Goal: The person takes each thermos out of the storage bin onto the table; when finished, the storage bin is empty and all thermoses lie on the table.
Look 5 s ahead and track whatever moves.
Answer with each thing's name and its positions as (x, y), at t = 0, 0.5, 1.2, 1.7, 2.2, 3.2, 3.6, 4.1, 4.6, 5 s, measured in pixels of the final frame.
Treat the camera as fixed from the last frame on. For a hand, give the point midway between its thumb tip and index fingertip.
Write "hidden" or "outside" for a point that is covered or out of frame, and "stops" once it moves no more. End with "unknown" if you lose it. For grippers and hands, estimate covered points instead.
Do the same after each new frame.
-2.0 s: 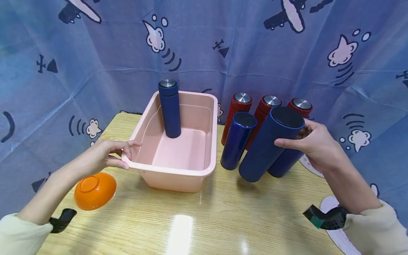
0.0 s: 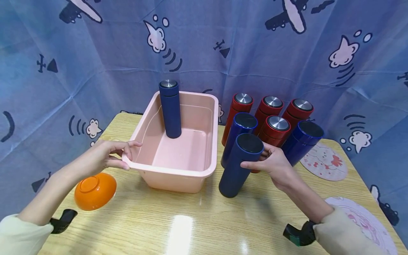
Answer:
right hand: (249, 154) (248, 157) (254, 164) (270, 155) (288, 132) (216, 58) (194, 60) (184, 68) (184, 80) (181, 89)

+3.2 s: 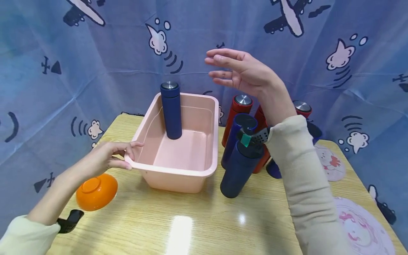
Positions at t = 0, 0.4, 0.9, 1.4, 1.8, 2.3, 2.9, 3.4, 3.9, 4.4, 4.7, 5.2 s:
matte navy thermos with silver top: (172, 110) (172, 110) (172, 110) (172, 110) (170, 110) (171, 112) (174, 114) (175, 114) (175, 106) (175, 108) (177, 107) (185, 102)
right hand: (217, 60) (196, 62) (185, 69) (185, 81) (182, 91) (180, 97) (177, 102) (178, 101) (178, 89) (177, 90) (179, 89) (186, 85)

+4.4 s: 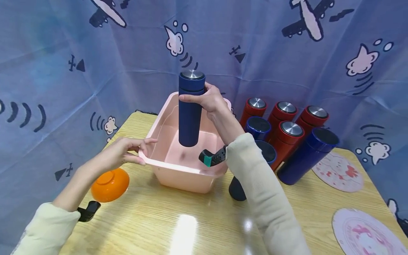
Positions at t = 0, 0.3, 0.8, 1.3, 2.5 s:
matte navy thermos with silver top: (190, 108) (193, 107) (202, 102) (218, 101) hidden
right hand: (193, 91) (196, 90) (203, 86) (223, 82) unknown

